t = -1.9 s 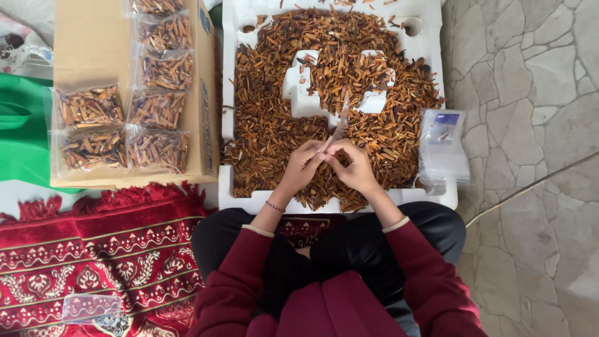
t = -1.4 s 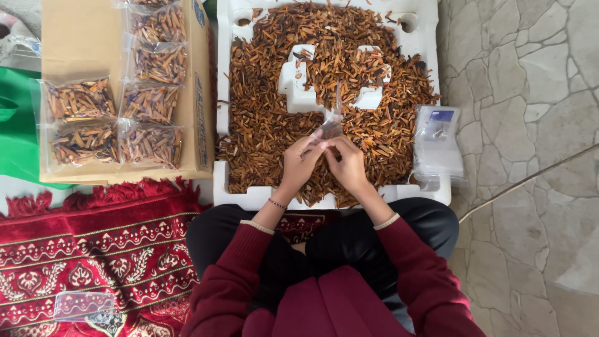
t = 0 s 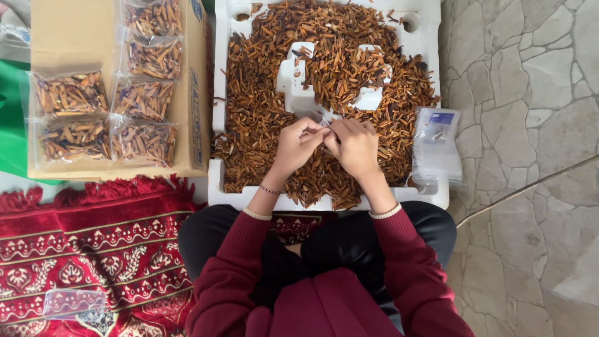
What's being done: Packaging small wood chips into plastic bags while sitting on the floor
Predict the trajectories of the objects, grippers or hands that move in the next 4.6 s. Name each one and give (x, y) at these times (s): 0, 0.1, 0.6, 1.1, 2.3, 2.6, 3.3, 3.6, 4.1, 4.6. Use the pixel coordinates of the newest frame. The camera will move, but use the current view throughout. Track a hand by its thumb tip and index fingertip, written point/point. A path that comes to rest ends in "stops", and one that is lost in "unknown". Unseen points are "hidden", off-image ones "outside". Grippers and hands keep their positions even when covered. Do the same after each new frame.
clear plastic zip bag: (324, 119) (323, 124) (322, 122) (305, 140) (297, 118) (281, 110) stops
handful of wood chips: hidden hidden hidden hidden hidden hidden hidden (325, 139) (333, 133) (337, 127)
left hand: (324, 134)/(321, 130) (323, 132)/(320, 134) (325, 141)/(315, 136) (329, 152)/(316, 126) (300, 118)/(290, 106) (287, 121)/(269, 87) (291, 120)/(269, 88) (290, 119)/(269, 89) (290, 119)/(270, 89) (293, 120)/(274, 89)
right hand: (331, 128)/(334, 133) (340, 125)/(343, 129) (336, 124)/(346, 122) (321, 143)/(316, 145) (372, 132)/(375, 120) (344, 158)/(340, 138) (323, 150)/(321, 138) (325, 144)/(324, 137) (343, 123)/(331, 119) (344, 127)/(330, 114)

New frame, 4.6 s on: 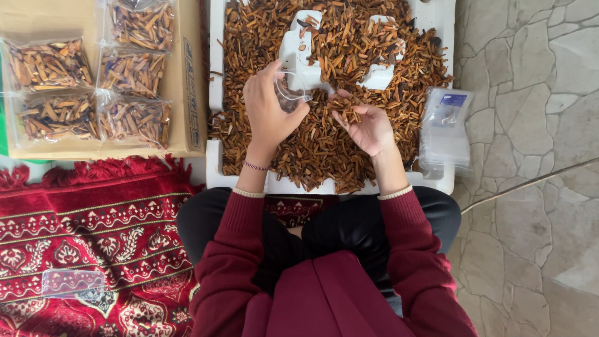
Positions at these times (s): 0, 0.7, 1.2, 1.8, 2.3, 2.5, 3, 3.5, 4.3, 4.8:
clear plastic zip bag: (291, 89) (297, 92) (300, 94) (302, 96) (302, 95) (302, 95) (320, 105) (336, 115) (340, 115) (277, 93)
handful of wood chips: (346, 109) (346, 109) (356, 111) (360, 103) (358, 111) (358, 111) (362, 102) (345, 109) hidden hidden
left hand: (300, 100)/(280, 65) (302, 102)/(285, 67) (306, 102)/(289, 70) (307, 103)/(293, 71) (307, 104)/(292, 72) (306, 103)/(291, 71) (326, 122)/(322, 84) (342, 129)/(334, 93) (353, 134)/(333, 102) (292, 83)/(264, 69)
right hand: (354, 109)/(339, 94) (355, 113)/(347, 91) (362, 100)/(351, 96) (363, 114)/(361, 88) (357, 109)/(354, 91) (360, 107)/(350, 91) (362, 109)/(354, 87) (354, 102)/(340, 86) (355, 109)/(344, 98) (370, 109)/(366, 101)

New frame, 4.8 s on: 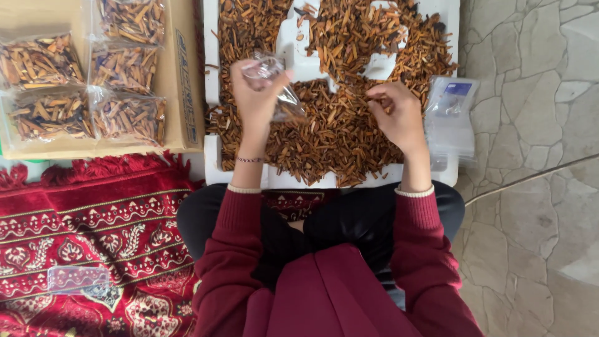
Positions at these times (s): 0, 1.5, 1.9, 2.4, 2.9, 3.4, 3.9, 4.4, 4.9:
clear plastic zip bag: (274, 86) (272, 76) (273, 74) (275, 76) (342, 115) (338, 116) (301, 84) (297, 85) (291, 83)
handful of wood chips: hidden hidden (387, 95) (395, 93) (360, 99) hidden hidden hidden hidden
left hand: (290, 76)/(260, 62) (294, 84)/(266, 66) (294, 82)/(267, 66) (296, 84)/(269, 65) (356, 130)/(344, 99) (354, 129)/(340, 101) (317, 95)/(292, 75) (312, 95)/(286, 76) (306, 91)/(282, 74)
right hand: (371, 101)/(367, 93) (340, 108)/(343, 105) (398, 93)/(392, 93) (402, 84)/(393, 68) (360, 100)/(346, 79) (345, 110)/(338, 83) (355, 138)/(362, 142) (361, 141)/(363, 138) (339, 139)/(346, 139)

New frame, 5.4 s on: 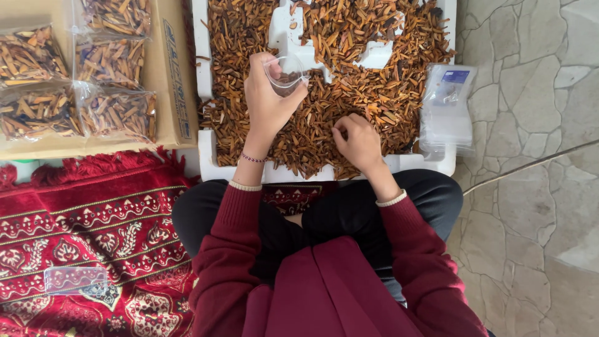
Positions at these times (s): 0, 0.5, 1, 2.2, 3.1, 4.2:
clear plastic zip bag: (286, 75) (286, 75) (289, 78) (286, 72) (188, 60) (188, 63)
left hand: (302, 85)/(275, 65) (301, 85)/(275, 66) (302, 87)/(280, 67) (294, 78)/(276, 54) (216, 55)/(174, 52) (214, 60)/(175, 56)
right hand: (335, 129)/(339, 131) (341, 114)/(348, 115) (353, 105)/(346, 90) (356, 101)/(350, 97) (245, 126)/(248, 128) (296, 110)/(288, 110)

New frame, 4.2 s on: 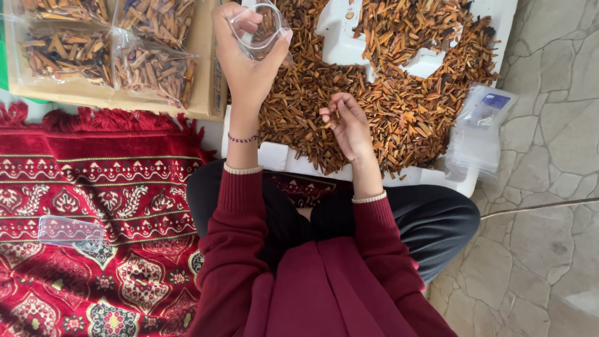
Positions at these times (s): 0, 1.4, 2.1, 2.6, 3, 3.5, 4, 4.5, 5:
clear plastic zip bag: (259, 31) (301, 47) (340, 79) (268, 30) (258, 31) (260, 31) (251, 29) (314, 59) (348, 82)
handful of wood chips: (333, 114) (353, 112) hidden hidden hidden hidden hidden hidden hidden
handful of wood chips: hidden hidden hidden hidden hidden hidden hidden (370, 69) (374, 81)
left hand: (285, 33)/(249, 21) (307, 59)/(298, 39) (356, 96)/(348, 69) (297, 39)/(268, 20) (284, 36)/(248, 20) (287, 38)/(252, 22) (279, 36)/(243, 19) (330, 69)/(313, 51) (357, 100)/(348, 69)
right hand: (340, 103)/(332, 101) (352, 110)/(339, 94) (356, 72)/(341, 75) (291, 122)/(284, 117) (260, 129)/(259, 124) (279, 119)/(268, 115) (260, 120)/(264, 120) (369, 80)/(367, 81) (369, 82)/(362, 75)

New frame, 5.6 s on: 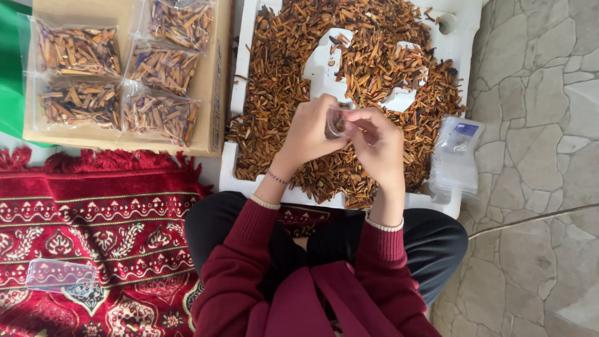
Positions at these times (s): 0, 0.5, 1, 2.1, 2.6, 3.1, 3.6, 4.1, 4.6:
clear plastic zip bag: (339, 123) (246, 80) (229, 82) (231, 80) (257, 83) (324, 113) (352, 122) (364, 133) (371, 147)
handful of wood chips: hidden hidden hidden hidden (332, 123) (382, 117) (395, 123) (386, 127) hidden
left hand: (348, 137)/(339, 113) (268, 77)/(232, 64) (254, 86)/(221, 69) (254, 85)/(224, 69) (275, 94)/(251, 73) (333, 128)/(321, 107) (358, 139)/(348, 119) (378, 140)/(364, 122) (391, 154)/(373, 139)
right hand: (354, 125)/(346, 119) (301, 99)/(298, 90) (270, 63)/(273, 59) (265, 72)/(267, 71) (330, 106)/(328, 116) (386, 112)/(373, 109) (398, 116)/(384, 118) (373, 128)/(373, 120) (380, 134)/(383, 134)

